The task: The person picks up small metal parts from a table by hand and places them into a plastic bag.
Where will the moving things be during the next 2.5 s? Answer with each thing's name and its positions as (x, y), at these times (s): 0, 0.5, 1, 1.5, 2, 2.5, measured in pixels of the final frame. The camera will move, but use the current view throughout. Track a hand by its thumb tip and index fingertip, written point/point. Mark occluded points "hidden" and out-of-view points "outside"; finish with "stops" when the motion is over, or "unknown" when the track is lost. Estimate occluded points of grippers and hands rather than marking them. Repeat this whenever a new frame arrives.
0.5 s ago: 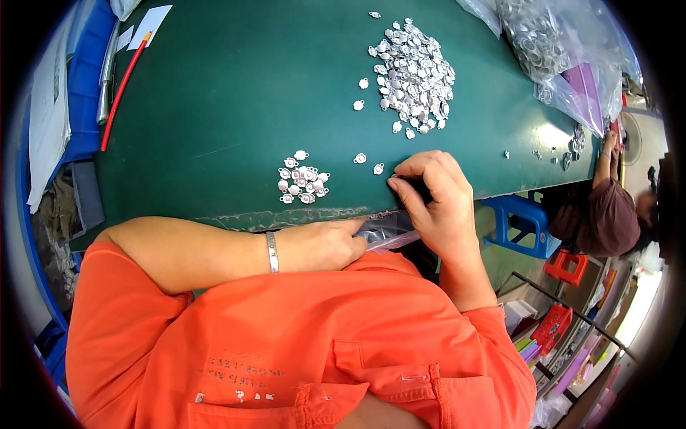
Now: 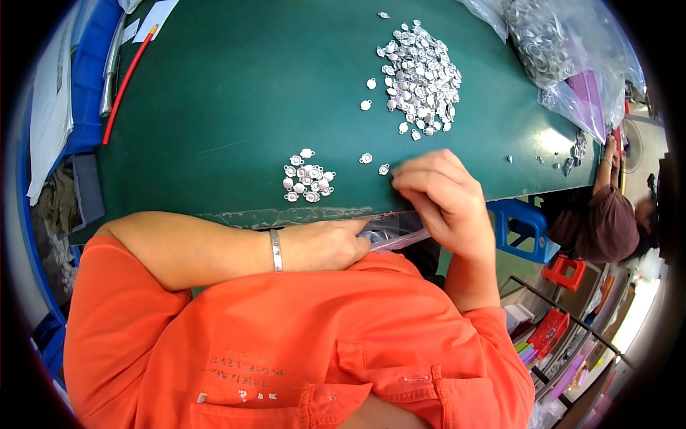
small silver metal part: (384, 169) (401, 216) hidden hidden hidden hidden
small silver metal part: (367, 159) (367, 159) (367, 159) (383, 174) hidden hidden
right hand: (407, 188)/(407, 181) (413, 214)/(417, 208) (387, 158)/(394, 149) (388, 175)/(405, 167) (373, 120)/(365, 100) (440, 160)/(433, 147)

